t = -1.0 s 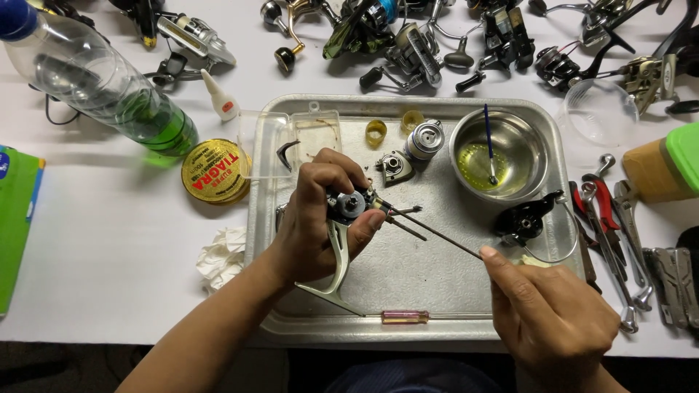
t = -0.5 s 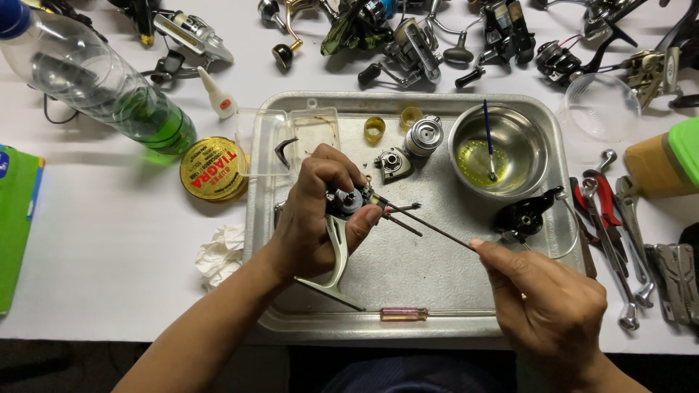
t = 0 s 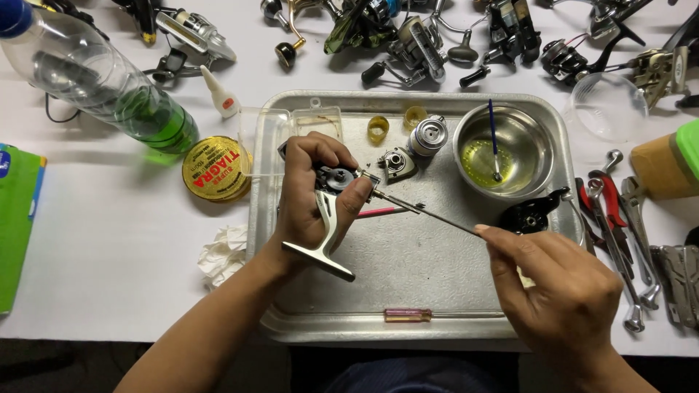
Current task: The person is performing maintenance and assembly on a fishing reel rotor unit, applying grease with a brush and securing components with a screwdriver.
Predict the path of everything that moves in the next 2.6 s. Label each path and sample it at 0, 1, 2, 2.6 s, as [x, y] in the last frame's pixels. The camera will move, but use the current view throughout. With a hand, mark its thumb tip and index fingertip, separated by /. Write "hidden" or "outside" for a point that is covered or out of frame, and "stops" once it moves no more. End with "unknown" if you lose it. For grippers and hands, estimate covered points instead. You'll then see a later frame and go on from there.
open fishing reel body with silver foot: [332, 198] [331, 200] [344, 208] [313, 185]
long thin screwdriver: [467, 229] [474, 241] [473, 245] [455, 255]
left hand: [364, 181]/[333, 164] [365, 185]/[332, 165] [373, 194]/[343, 179] [336, 163]/[303, 151]
right hand: [492, 239]/[478, 227] [494, 248]/[506, 251] [490, 253]/[483, 241] [472, 264]/[466, 253]

